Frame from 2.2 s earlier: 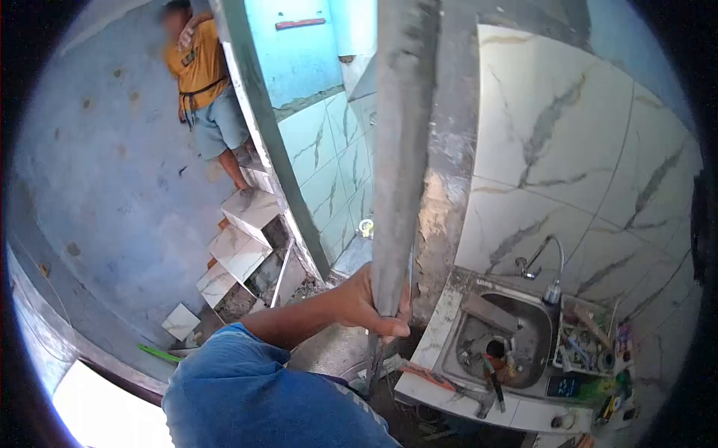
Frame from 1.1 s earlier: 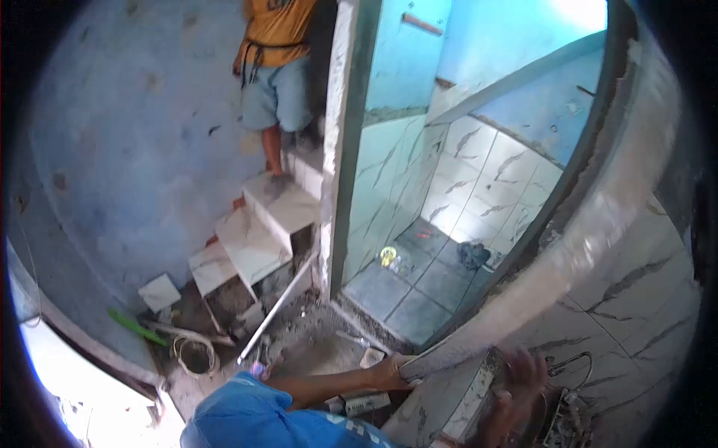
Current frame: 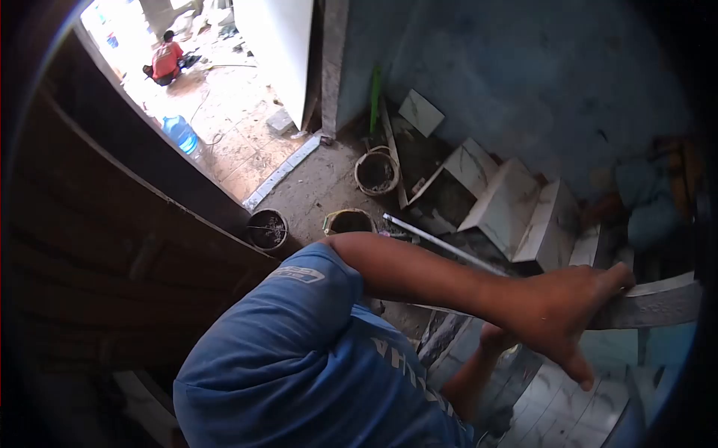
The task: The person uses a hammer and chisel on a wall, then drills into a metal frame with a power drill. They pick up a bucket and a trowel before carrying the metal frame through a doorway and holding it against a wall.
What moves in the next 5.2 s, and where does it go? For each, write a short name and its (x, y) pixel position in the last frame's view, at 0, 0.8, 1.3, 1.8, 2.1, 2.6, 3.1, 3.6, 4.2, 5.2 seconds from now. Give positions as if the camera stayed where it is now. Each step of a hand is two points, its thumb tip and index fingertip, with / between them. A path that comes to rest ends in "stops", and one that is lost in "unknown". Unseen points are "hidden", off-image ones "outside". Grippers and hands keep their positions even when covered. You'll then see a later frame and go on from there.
long grey metal frame bar: (505, 317) (512, 157) (524, 138) (515, 121) (460, 66) (316, 5) (282, 20) (250, 24) (218, 15) (177, 11)
left hand: (575, 371)/(621, 284) (570, 124)/(563, 93) (572, 111)/(563, 93) (560, 85)/(550, 67) (506, 30)/(494, 15) (325, 13)/(320, 1) (279, 32)/(273, 20) (258, 50)/(260, 41) (227, 30)/(223, 23) (186, 20)/(179, 14)
right hand: (514, 318)/(532, 296) (498, 179)/(491, 160) (506, 167)/(488, 167) (512, 138)/(480, 134) (453, 90)/(428, 92) (349, 32)/(348, 37) (287, 21)/(300, 8) (244, 1)/outside outside outside

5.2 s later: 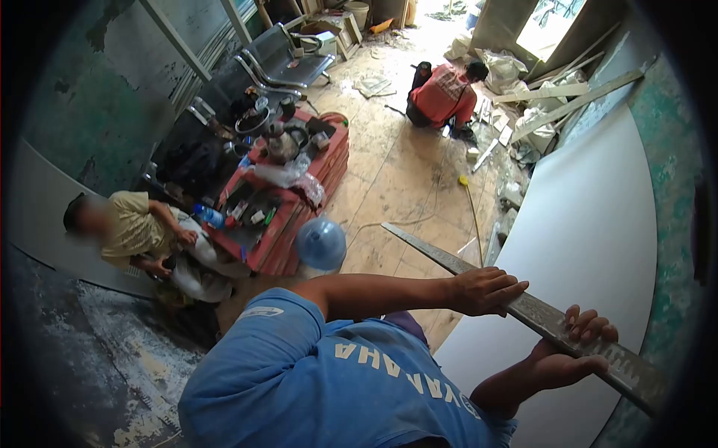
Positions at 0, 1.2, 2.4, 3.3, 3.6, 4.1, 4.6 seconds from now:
long grey metal frame bar: (530, 310) outside outside outside outside outside outside
left hand: (500, 317)/(526, 284) outside outside outside outside outside outside
right hand: (605, 370)/(599, 327) outside outside outside outside outside (416, 8)/(421, 12)

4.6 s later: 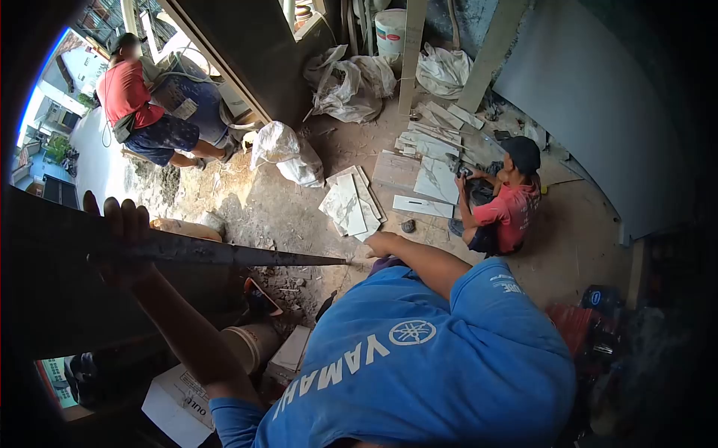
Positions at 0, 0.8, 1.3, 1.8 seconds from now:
long grey metal frame bar: (163, 246) (139, 133) (225, 8) outside
left hand: (89, 266)/(94, 189) (64, 83)/(64, 70) unknown
right hand: (367, 258)/(366, 243) (369, 217)/(374, 206) unknown

